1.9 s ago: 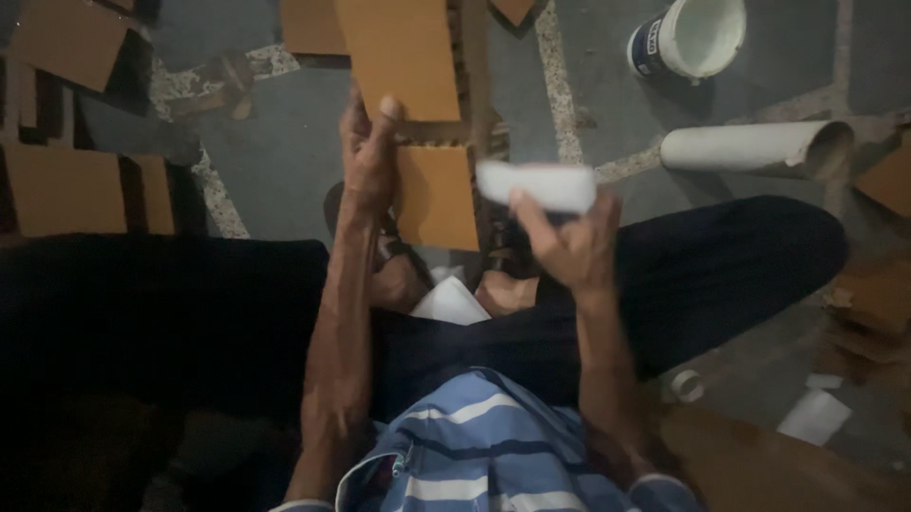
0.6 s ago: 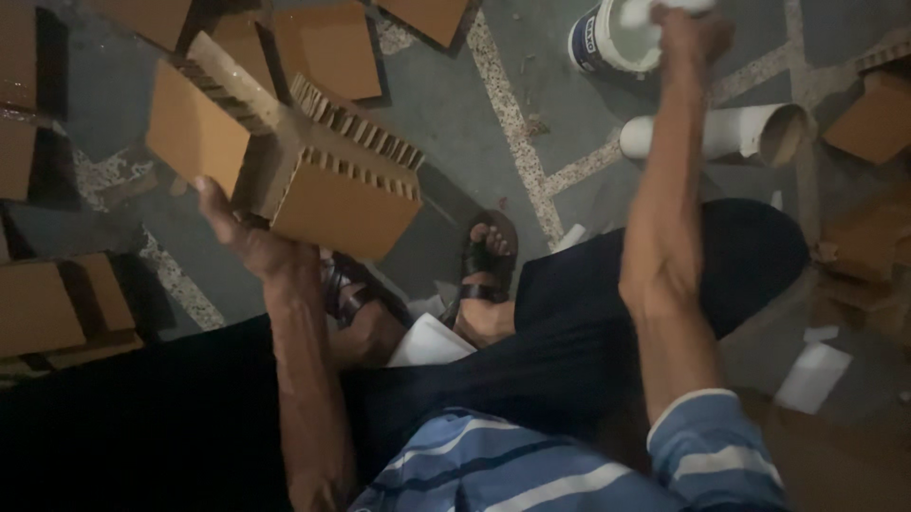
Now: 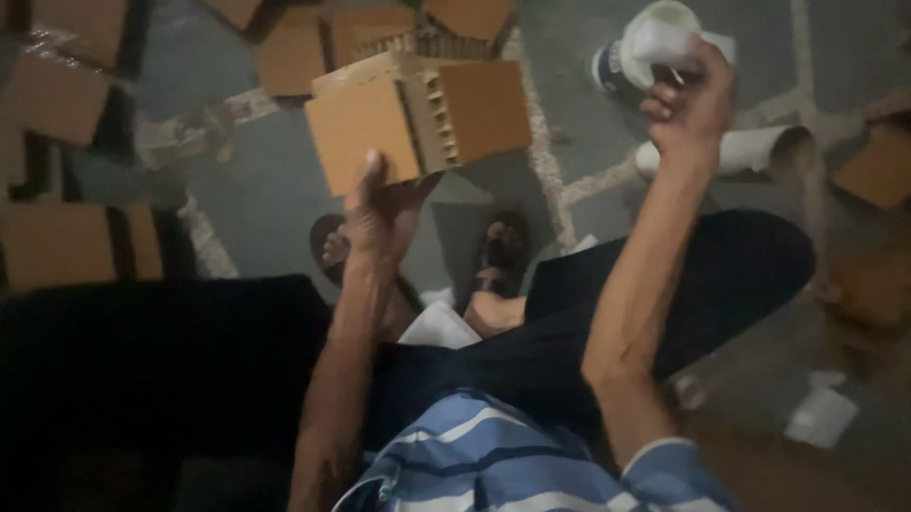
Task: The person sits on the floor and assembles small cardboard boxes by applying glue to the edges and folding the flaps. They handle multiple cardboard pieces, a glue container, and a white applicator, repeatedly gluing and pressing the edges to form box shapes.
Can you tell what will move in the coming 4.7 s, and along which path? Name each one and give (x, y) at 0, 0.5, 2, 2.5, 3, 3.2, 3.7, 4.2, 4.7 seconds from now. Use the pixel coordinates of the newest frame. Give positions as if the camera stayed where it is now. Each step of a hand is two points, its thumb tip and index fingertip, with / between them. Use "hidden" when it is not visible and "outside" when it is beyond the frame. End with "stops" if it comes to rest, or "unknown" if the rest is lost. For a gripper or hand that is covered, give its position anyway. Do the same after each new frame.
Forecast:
three-panel honeycomb cardboard piece: (416, 114) (403, 126) (407, 131) (428, 126) (428, 171) (430, 194) (425, 193) (425, 199) (429, 200)
white foam glue applicator: (680, 47) (480, 79) (516, 115) (506, 207) (532, 183) (527, 179) (527, 160) (522, 121) (522, 108)
left hand: (370, 161)/(390, 128) (383, 172)/(391, 142) (381, 174)/(389, 140) (382, 169)/(394, 139) (415, 209)/(420, 171) (417, 210)/(420, 165) (406, 211)/(413, 175) (409, 214)/(414, 175) (410, 217)/(416, 178)
right hand: (702, 40)/(681, 39) (459, 94)/(479, 77) (489, 125)/(506, 100) (486, 222)/(488, 210) (509, 192)/(527, 165) (508, 184)/(523, 159) (508, 174)/(526, 158) (504, 144)/(515, 112) (505, 132)/(520, 103)

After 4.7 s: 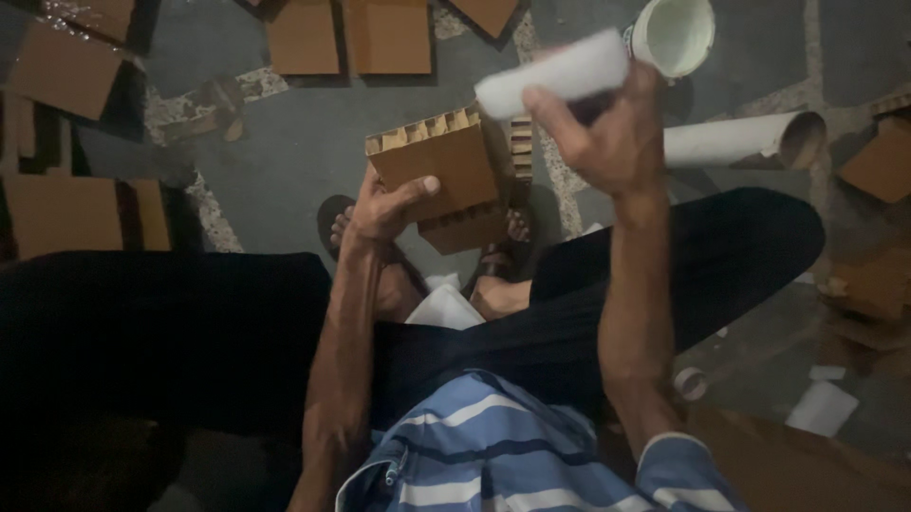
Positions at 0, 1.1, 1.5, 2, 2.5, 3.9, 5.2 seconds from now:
three-panel honeycomb cardboard piece: (447, 171) (436, 114) (471, 96) (482, 110) (460, 123) (454, 124) (455, 141)
white foam glue applicator: (552, 75) (721, 23) (690, 25) (694, 49) (483, 140) (472, 132) (456, 63)
left hand: (429, 186)/(434, 149) (384, 112)/(384, 107) (417, 106)/(413, 100) (423, 147)/(410, 142) (417, 164)/(393, 172) (427, 165)/(399, 172) (431, 175)/(410, 175)
right hand: (534, 99)/(550, 71) outside/(760, 11) (712, 11)/(728, 20) (701, 34)/(694, 48) (473, 139)/(497, 128) (461, 133)/(471, 137) (448, 66)/(461, 72)

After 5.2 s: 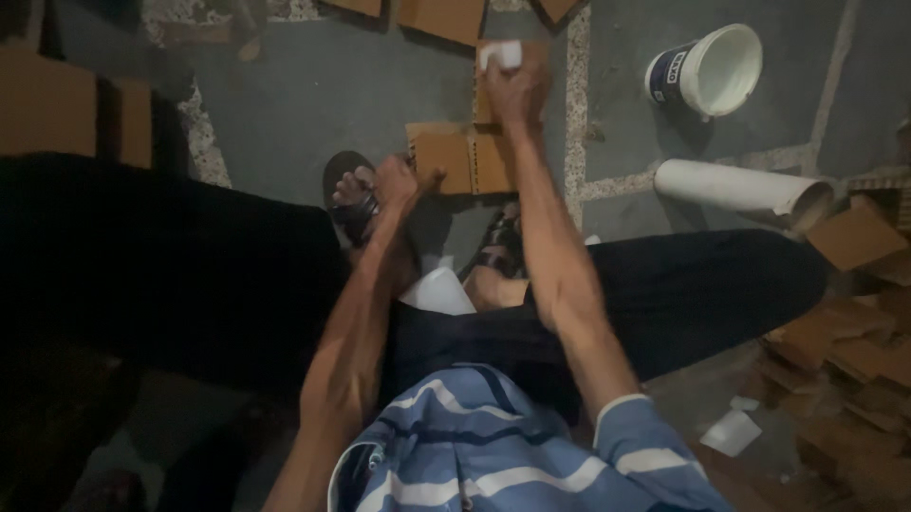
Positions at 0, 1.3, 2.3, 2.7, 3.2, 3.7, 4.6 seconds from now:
three-panel honeycomb cardboard piece: (477, 139) (467, 89) (445, 88) (447, 81) stops
white foam glue applicator: (500, 55) (741, 68) (558, 80) (512, 90) (507, 90) (506, 63) (502, 75)
left hand: (444, 172)/(418, 164) (390, 59)/(399, 8) (455, 155)/(385, 123) (442, 167)/(448, 132) stops
right hand: (491, 57)/(502, 66) (722, 69)/(742, 75) (542, 86)/(555, 73) (495, 94)/(505, 79) (487, 99)/(506, 87) (492, 67)/(507, 51) (484, 75)/(497, 63)

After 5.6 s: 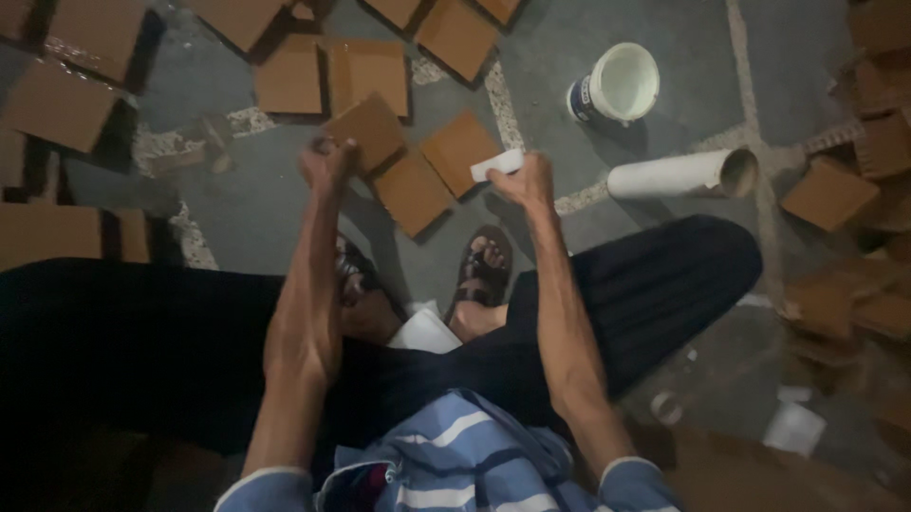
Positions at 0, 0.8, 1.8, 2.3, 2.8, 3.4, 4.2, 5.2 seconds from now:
three-panel honeycomb cardboard piece: (410, 161) (403, 166) (412, 159) (405, 163) (395, 169) (398, 178) (396, 185) (404, 181)
white foam glue applicator: (498, 165) (549, 132) (571, 120) (575, 113) stops
left hand: (351, 141)/(322, 140) (337, 164)/(327, 159) (351, 157)/(333, 141) (343, 156)/(325, 132) (341, 157)/(328, 134) (363, 144)/(358, 125) (389, 166)/(390, 141) (406, 161)/(403, 127)
right hand: (489, 171)/(503, 164) (545, 133)/(552, 136) (556, 132)/(571, 129) (525, 134)/(552, 127) (443, 174)/(475, 128) (434, 185)/(443, 148) (413, 186)/(442, 156) (534, 157)/(539, 160)

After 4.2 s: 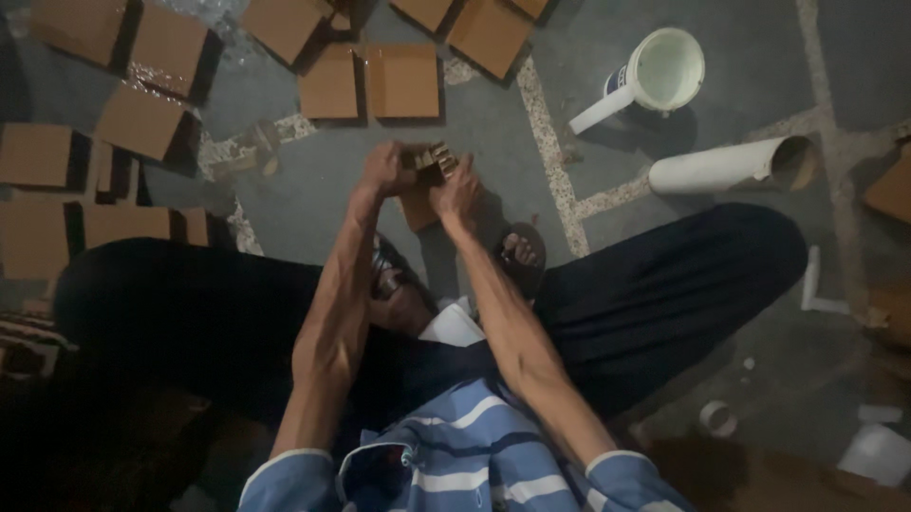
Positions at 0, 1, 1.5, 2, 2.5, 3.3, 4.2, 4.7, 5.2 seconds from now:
three-panel honeycomb cardboard piece: (423, 182) (430, 178) (434, 177) (427, 172) (427, 164) (417, 174) (410, 162) (419, 165) (432, 164)
thin rubber band: hidden hidden hidden hidden hidden (441, 130) (404, 166) hidden hidden
left hand: (416, 163)/(417, 139) (431, 158)/(428, 125) (440, 165)/(423, 128) (435, 159)/(422, 125) (428, 136)/(422, 105) (420, 128)/(419, 114) (361, 145)/(371, 132) (404, 145)/(330, 117) (432, 143)/(353, 90)
right hand: (439, 183)/(468, 153) (562, 152)/(568, 155) (571, 138)/(577, 145) (517, 132)/(518, 142) (449, 127)/(450, 126) (480, 128)/(481, 124) (431, 166)/(436, 130) (434, 167)/(442, 139) (430, 202)/(447, 167)

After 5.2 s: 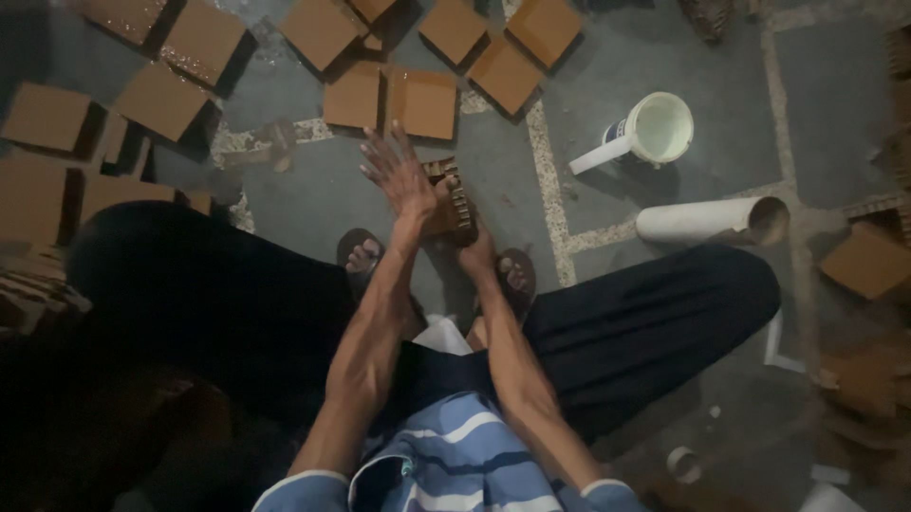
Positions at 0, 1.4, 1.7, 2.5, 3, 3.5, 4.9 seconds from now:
three-panel honeycomb cardboard piece: (448, 202) (418, 155) (441, 159) (453, 186) (452, 185) (455, 170) (465, 181)
thin rubber band: hidden hidden (451, 164) (467, 185) (475, 181) (484, 167) (497, 190)
left hand: (451, 183)/(388, 126) (439, 172)/(427, 156) (406, 153)/(403, 158) (433, 161)/(417, 152) (442, 163)/(415, 141) (447, 145)/(418, 126) (462, 159)/(447, 147)
right hand: (441, 237)/(460, 206) (433, 202)/(439, 187) (467, 177)/(482, 161) (464, 240)/(536, 130) (461, 245)/(530, 131) (465, 232)/(539, 120) (529, 220)/(570, 123)

